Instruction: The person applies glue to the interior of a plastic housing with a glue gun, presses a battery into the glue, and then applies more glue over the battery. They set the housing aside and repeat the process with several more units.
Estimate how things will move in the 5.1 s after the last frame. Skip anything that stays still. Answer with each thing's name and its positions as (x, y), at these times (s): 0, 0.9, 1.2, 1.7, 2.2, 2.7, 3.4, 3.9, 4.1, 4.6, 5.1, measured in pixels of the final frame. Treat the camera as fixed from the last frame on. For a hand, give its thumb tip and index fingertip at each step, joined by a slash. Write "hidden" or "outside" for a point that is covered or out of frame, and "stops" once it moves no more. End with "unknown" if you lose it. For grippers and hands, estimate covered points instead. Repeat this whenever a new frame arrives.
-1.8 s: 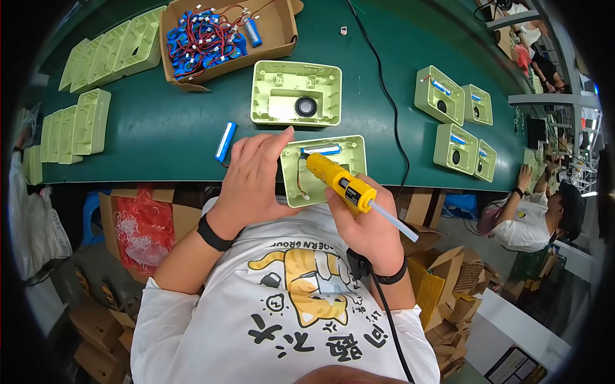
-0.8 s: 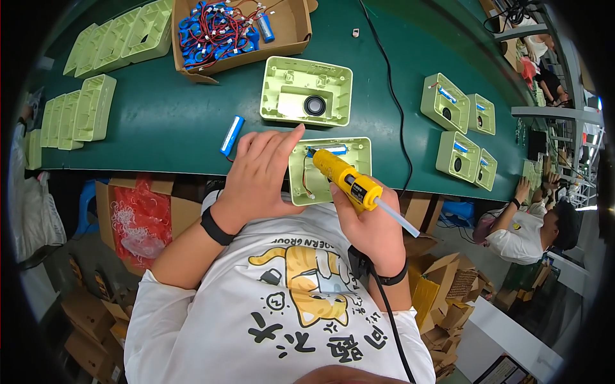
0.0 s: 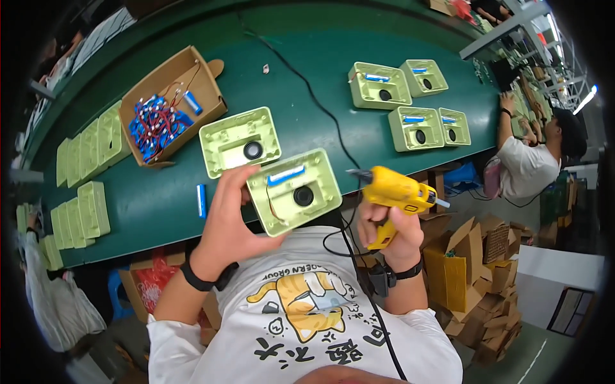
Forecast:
yellow glue gun: (396, 190) (418, 194) (336, 188) (280, 175) (285, 171) (319, 178) (315, 191) (319, 189) (319, 188) (319, 195) (322, 200)
light green plastic housing: (294, 191) (379, 78) stops
light green plastic housing: (239, 140) (239, 140) (265, 187) (267, 191) (267, 191) (267, 191) (267, 191) (267, 191) (267, 191) (267, 191) (269, 199)
blue cylindrical battery: (202, 201) (202, 201) (202, 201) (202, 201) (195, 201) (241, 176) (252, 175) (253, 177) (255, 176) (254, 176) (258, 184)
left hand: (282, 230)/(260, 163) (244, 175)/(242, 103) (262, 219)/(242, 154) (207, 210)/(188, 186) (198, 212)/(191, 203) (242, 189)/(235, 181) (252, 185)/(247, 176) (251, 187)/(248, 176) (254, 186)/(251, 175) (252, 197)/(251, 182) (259, 235)/(257, 194)
right hand: (395, 211)/(375, 195) (419, 202)/(402, 205) (328, 204)/(312, 188) (272, 193)/(280, 202) (281, 190)/(289, 205) (310, 193)/(308, 193) (307, 206)/(313, 203) (308, 203)/(313, 205) (309, 204)/(313, 206) (307, 209)/(310, 205) (311, 214)/(312, 209)

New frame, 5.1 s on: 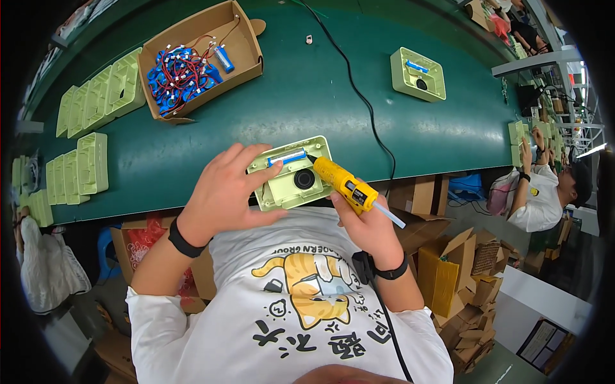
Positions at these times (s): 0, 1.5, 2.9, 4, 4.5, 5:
yellow glue gun: (345, 184) (345, 186) (330, 185) (346, 185) (411, 199) (421, 186)
light green plastic housing: (291, 174) (290, 176) (301, 177) (299, 174) (391, 74) (488, 100)
blue cylindrical battery: (287, 157) (287, 157) (291, 157) (298, 160) (388, 63) (489, 94)
left hand: (275, 210)/(280, 167) (270, 207)/(276, 167) (285, 207)/(267, 173) (276, 204)/(258, 171) (354, 91)/(348, 55) (364, 120)/(385, 94)
right hand: (333, 197)/(333, 192) (330, 197)/(332, 189) (317, 202)/(319, 199) (339, 202)/(324, 194) (405, 217)/(391, 217) (420, 199)/(389, 196)

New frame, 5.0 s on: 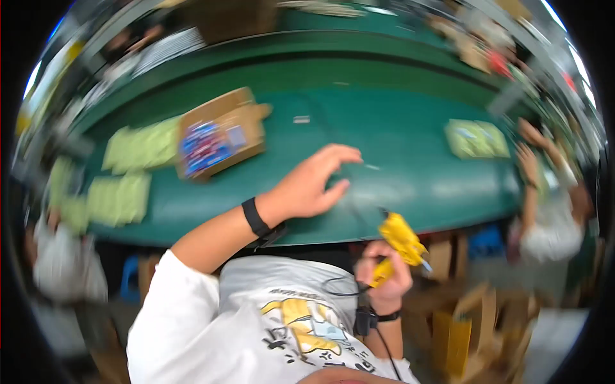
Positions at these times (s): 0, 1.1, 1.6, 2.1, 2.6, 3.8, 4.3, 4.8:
yellow glue gun: (402, 240) (376, 191) (373, 191) (371, 192) (301, 218) (324, 233) (330, 232) (329, 235)
light green plastic housing: (108, 200) (134, 230) (263, 244) (279, 229) stops
light green plastic housing: (134, 197) (150, 196) (265, 192) (274, 179) stops
blue cylindrical battery: (236, 137) (236, 137) (236, 137) (229, 132) (221, 125) (278, 215) (280, 213) (286, 217)
left hand: (341, 185)/(356, 160) (137, 214)/(139, 208) (265, 219)/(258, 216) (237, 128)/(231, 126) (219, 127)/(215, 118) (273, 221)/(266, 213) (272, 221)/(267, 215) (274, 228)/(272, 223)
right hand: (401, 253)/(371, 252) (372, 201)/(363, 199) (368, 203)/(359, 200) (364, 205)/(355, 204) (295, 233)/(295, 233) (314, 244)/(317, 244) (318, 244)/(321, 244) (318, 247)/(319, 238)

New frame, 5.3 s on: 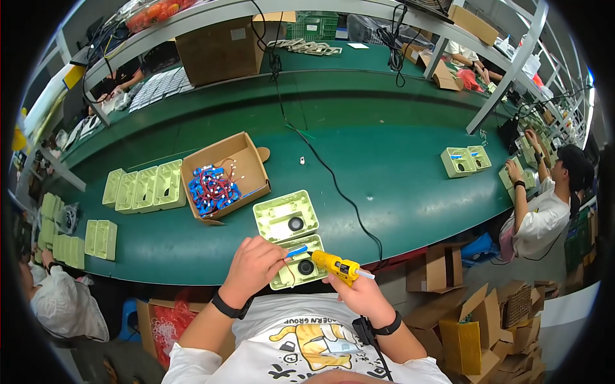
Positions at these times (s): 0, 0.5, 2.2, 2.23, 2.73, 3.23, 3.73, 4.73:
yellow glue gun: (336, 266) (333, 268) (313, 269) (312, 268) (320, 271) (316, 265) (326, 267) (376, 259)
light green plastic housing: (298, 264) (298, 264) (303, 268) (303, 268) (309, 268) (312, 268) (303, 268) (438, 179)
light green plastic housing: (285, 216) (285, 216) (285, 216) (285, 216) (285, 216) (285, 216) (285, 216) (284, 237)
blue cylindrical battery: (297, 252) (294, 251) (301, 254) (300, 253) (305, 254) (308, 253) (299, 255) (437, 173)
left hand: (286, 262)/(283, 257) (282, 273)/(281, 256) (289, 290)/(281, 267) (289, 290)/(281, 267) (291, 290)/(282, 267) (291, 290)/(282, 268) (292, 291)/(276, 261) (282, 263)/(279, 258)
right hand: (328, 277)/(327, 271) (329, 282)/(333, 281) (308, 282)/(310, 276) (307, 281)/(310, 276) (311, 284)/(314, 282) (308, 277)/(314, 277) (323, 280)/(318, 273) (369, 275)/(354, 267)

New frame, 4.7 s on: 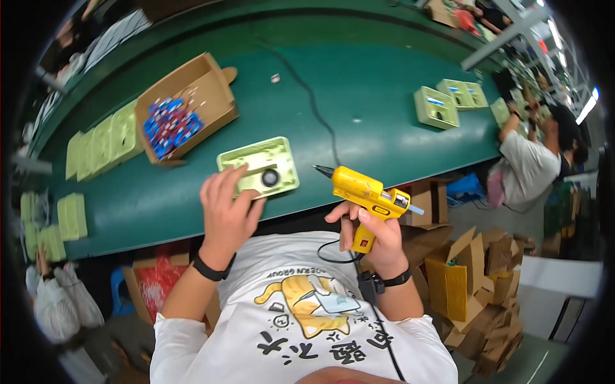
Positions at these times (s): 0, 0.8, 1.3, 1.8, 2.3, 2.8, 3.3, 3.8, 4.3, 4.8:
yellow glue gun: (370, 194) (280, 181) (318, 195) (327, 197) (324, 198) (319, 200) (319, 204) (317, 201) (317, 198) (317, 205)
light green plastic housing: (258, 170) (262, 198) (267, 203) (272, 204) (267, 201) stops
blue cylindrical battery: hidden hidden hidden hidden hidden hidden (172, 168) (209, 188) (207, 192) (243, 186)
blue cylindrical battery: hidden hidden hidden hidden hidden hidden (172, 131) (182, 174) (183, 184) (183, 184)
left hand: (258, 201)/(253, 196) (262, 220)/(228, 174) (269, 234)/(232, 185) (269, 235)/(237, 186) (197, 136)/(185, 119) (169, 111)/(168, 109) (113, 177)/(123, 163) (201, 202)/(192, 198) (204, 207)/(196, 198) (233, 197)/(228, 184)
right hand: (362, 213)/(344, 203) (273, 198)/(276, 205) (307, 209)/(305, 207) (315, 212)/(311, 204) (314, 211)/(308, 196) (311, 211)/(303, 199) (310, 218)/(304, 209) (307, 217)/(311, 219) (309, 213)/(308, 209) (308, 219)/(310, 220)

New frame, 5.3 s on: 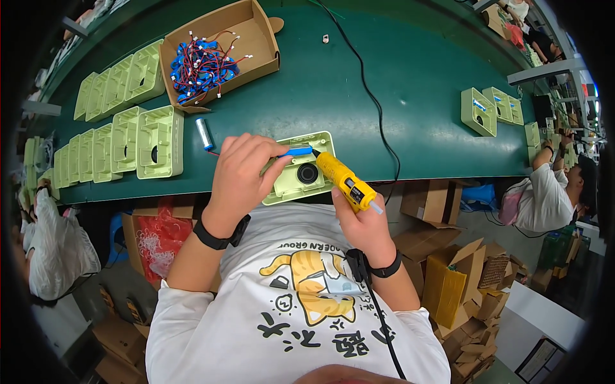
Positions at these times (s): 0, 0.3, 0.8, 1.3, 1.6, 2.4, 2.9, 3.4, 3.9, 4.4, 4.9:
yellow glue gun: (346, 180) (348, 179) (346, 179) (347, 185) (346, 189) (332, 177) (321, 177) (326, 179) (333, 176) (388, 187) (416, 199)
light green plastic housing: (297, 169) (297, 169) (297, 169) (295, 175) (294, 177) (303, 170) (304, 171) (305, 171) (303, 171) (342, 128) (465, 110)
blue cylindrical battery: (296, 152) (298, 149) (294, 150) (293, 157) (291, 156) (294, 152) (293, 152) (294, 153) (293, 153) (337, 113) (465, 102)
left hand: (287, 159)/(282, 153) (286, 165)/(281, 158) (283, 173)/(284, 155) (278, 191)/(285, 165) (275, 202)/(284, 167) (286, 205)/(284, 166) (290, 205)/(273, 174) (290, 206)/(274, 174) (289, 206)/(274, 170) (313, 168)/(307, 105) (355, 128)/(377, 98)
right hand: (333, 193)/(334, 189) (334, 191)/(334, 190) (332, 192)/(333, 187) (337, 198)/(342, 197) (336, 200)/(342, 198) (327, 197)/(332, 191) (314, 196)/(322, 194) (316, 195)/(322, 193) (323, 192)/(328, 188) (370, 205)/(358, 179) (401, 213)/(391, 196)

